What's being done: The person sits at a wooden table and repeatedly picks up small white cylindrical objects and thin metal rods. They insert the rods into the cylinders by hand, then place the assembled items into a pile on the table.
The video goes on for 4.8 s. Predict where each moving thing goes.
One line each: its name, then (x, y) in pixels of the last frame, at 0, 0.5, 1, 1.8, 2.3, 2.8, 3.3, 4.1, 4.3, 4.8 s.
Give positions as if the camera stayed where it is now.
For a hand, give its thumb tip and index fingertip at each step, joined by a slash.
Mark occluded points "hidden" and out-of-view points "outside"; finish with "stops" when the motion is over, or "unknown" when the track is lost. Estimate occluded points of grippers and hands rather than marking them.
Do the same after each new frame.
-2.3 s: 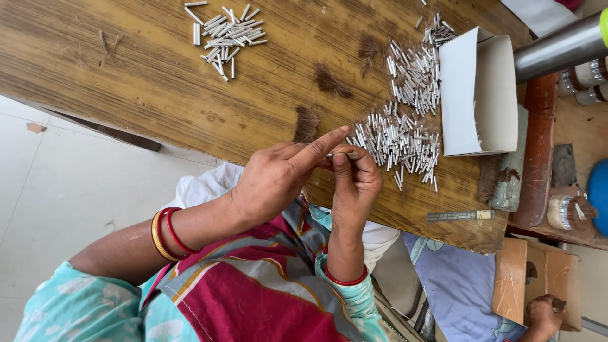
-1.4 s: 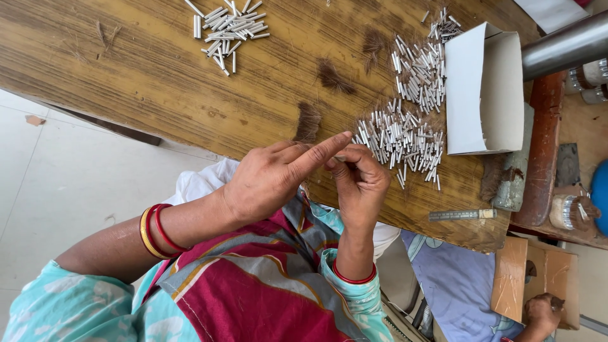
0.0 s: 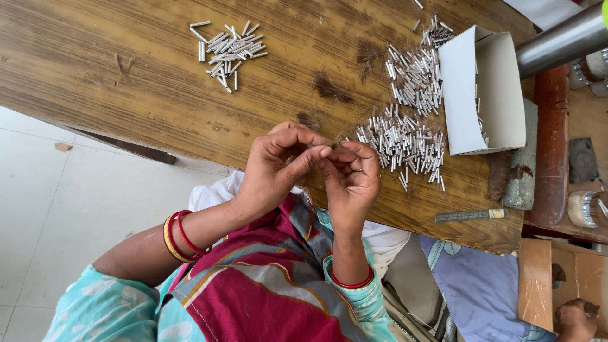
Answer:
small white tube: (329, 152) (324, 154) (317, 157) (343, 155) hidden hidden hidden hidden hidden hidden
tuft of brown bristles: (333, 147) (323, 148) (311, 155) (335, 152) hidden hidden hidden hidden hidden hidden
tuft of brown bristles: hidden hidden hidden hidden hidden hidden (311, 150) (320, 147) stops
left hand: (322, 152)/(323, 144) (299, 123)/(301, 121) (307, 155)/(309, 149) (305, 160)/(325, 143) (292, 126)/(298, 89) (295, 157)/(309, 146) (302, 161)/(304, 150) (307, 146)/(312, 151) (310, 145)/(318, 151) (311, 142)/(319, 149)
right hand: (322, 159)/(345, 143) (324, 161)/(331, 152) (321, 163)/(334, 161) (343, 161)/(359, 158) (384, 142)/(366, 104) (314, 155)/(316, 137) (311, 158)/(313, 144) (316, 156)/(320, 132) (320, 152)/(323, 143) (326, 147)/(326, 143)

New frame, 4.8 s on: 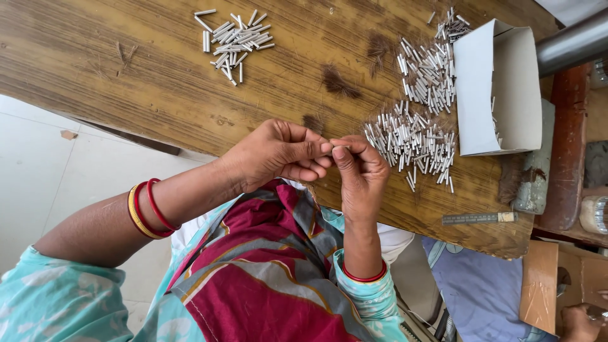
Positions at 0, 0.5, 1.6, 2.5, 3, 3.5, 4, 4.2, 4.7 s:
small white tube: (205, 12) (205, 12) (344, 154) (334, 149) (334, 150) (337, 153) (337, 150) (338, 147) (339, 154)
tuft of brown bristles: (332, 145) (337, 151) (364, 152) (362, 148) (357, 149) (347, 154) (342, 151) (333, 149) (330, 151)
left hand: (320, 144)/(329, 151) (319, 146)/(325, 153) (324, 150)/(337, 145) (321, 159)/(346, 121) (318, 163)/(344, 119) (313, 168)/(345, 125) (314, 167)/(345, 122) (324, 164)/(340, 115) (323, 153)/(331, 142)
right hand: (335, 149)/(335, 145) (330, 154)/(336, 141) (356, 155)/(357, 151) (352, 148)/(350, 146) (346, 149)/(344, 147) (337, 154)/(339, 149) (343, 154)/(347, 137) (339, 155)/(344, 139) (338, 156)/(348, 147)

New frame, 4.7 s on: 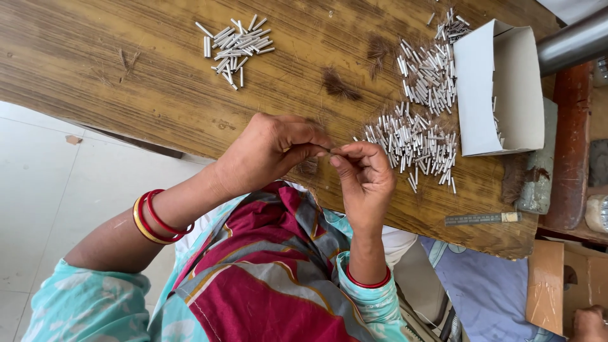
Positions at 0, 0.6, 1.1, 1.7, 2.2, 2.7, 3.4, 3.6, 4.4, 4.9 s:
small white tube: (334, 155) (352, 153) hidden hidden hidden hidden hidden hidden hidden hidden
tuft of brown bristles: hidden hidden hidden hidden hidden hidden (319, 156) (319, 155) (330, 153) (329, 146)
left hand: (319, 154)/(326, 143) (320, 170)/(344, 120) (315, 179)/(320, 130) (315, 155)/(312, 106) (310, 147)/(316, 124) (305, 168)/(311, 158) (309, 167)/(313, 154) (309, 168)/(317, 153) (317, 152)/(324, 158) (317, 147)/(325, 154)
right hand: (334, 157)/(344, 148) (344, 153)/(363, 146) (345, 155)/(349, 133) (383, 152)/(372, 109) (365, 146)/(361, 115) (319, 166)/(321, 150) (319, 162)/(322, 152) (318, 161)/(322, 151) (329, 158)/(333, 152) (333, 153)/(334, 149)

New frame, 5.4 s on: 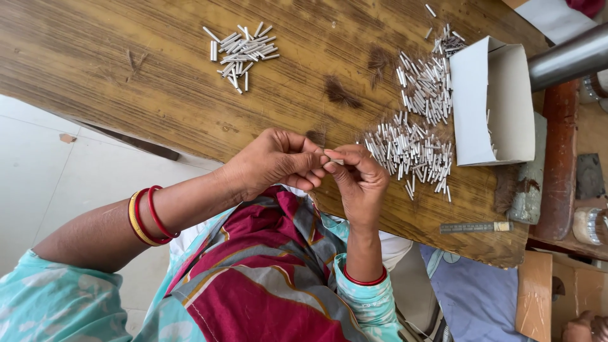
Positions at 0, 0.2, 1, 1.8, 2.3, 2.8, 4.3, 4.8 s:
small white tube: (211, 34) (211, 34) hidden (334, 151) (333, 153) (338, 155) (322, 157) hidden
tuft of brown bristles: (336, 161) (345, 159) (358, 154) (359, 152) (353, 154) (345, 157) (307, 155) hidden
left hand: (318, 155)/(324, 161) (297, 133)/(299, 127) (260, 53)/(260, 43) (326, 161)/(340, 135) (317, 164)/(344, 124) (311, 170)/(346, 128) (293, 155)/(301, 150) (312, 171)/(324, 115)
right hand: (326, 163)/(330, 152) (332, 159)/(335, 157) (353, 156)/(351, 153) (350, 154)/(350, 150) (343, 154)/(342, 150) (336, 158)/(340, 152) (313, 161)/(328, 151) (387, 148)/(400, 135)

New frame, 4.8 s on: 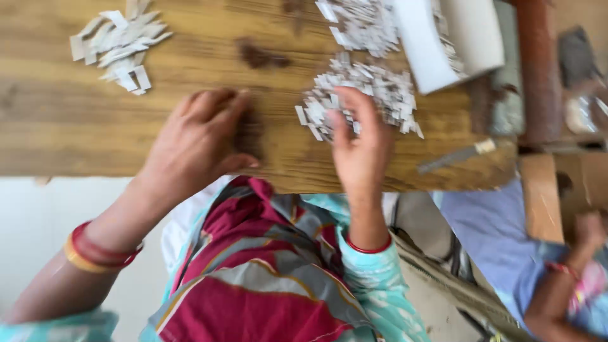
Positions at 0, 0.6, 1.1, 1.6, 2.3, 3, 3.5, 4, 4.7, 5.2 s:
small white tube: (77, 48) (77, 48) (77, 48) (77, 48) (77, 48) (77, 48) (77, 48) (159, 89) (264, 142) (252, 138)
tuft of brown bristles: hidden hidden hidden (255, 136) (263, 138) (264, 129) (269, 137) (287, 128) (294, 127) (294, 122)
left hand: (256, 162)/(246, 97) (226, 139)/(217, 92) (243, 155)/(248, 143) (249, 155)/(250, 138) (246, 141)/(260, 143) (244, 131)/(258, 134) (246, 135)/(257, 141) (89, 44)/(83, 46) (257, 134)/(270, 134) (256, 147)/(256, 101)
right hand: (328, 111)/(338, 92) (302, 111)/(281, 68) (260, 148)/(257, 131) (262, 145)/(259, 132) (262, 146)/(261, 131) (274, 126)/(274, 122) (261, 140)/(262, 132) (279, 134)/(279, 129) (282, 131)/(285, 127) (282, 126)/(282, 124)

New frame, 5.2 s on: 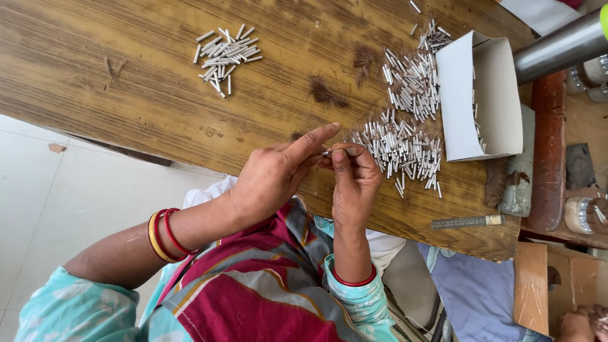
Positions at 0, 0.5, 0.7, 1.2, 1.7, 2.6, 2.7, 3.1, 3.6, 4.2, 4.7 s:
tuft of brown bristles: (349, 151) (338, 152) (332, 155) (332, 150) (317, 152) hidden hidden hidden hidden hidden hidden
left hand: (315, 163)/(332, 125) (302, 166)/(330, 124) (296, 170)/(332, 126) (306, 167)/(333, 122) (311, 150)/(321, 139) (294, 154)/(302, 114) (292, 142)/(296, 103) (292, 162)/(299, 149) (292, 168)/(297, 157) (296, 167)/(301, 152) (300, 160)/(300, 147)
right hand: (338, 152)/(337, 150) (327, 153)/(328, 148) (324, 156)/(326, 150) (329, 155)/(336, 140) (325, 159)/(333, 148) (382, 154)/(371, 113) (376, 149)/(360, 108) (315, 160)/(317, 141) (305, 163)/(307, 148) (306, 164)/(309, 155) (308, 160)/(310, 149)

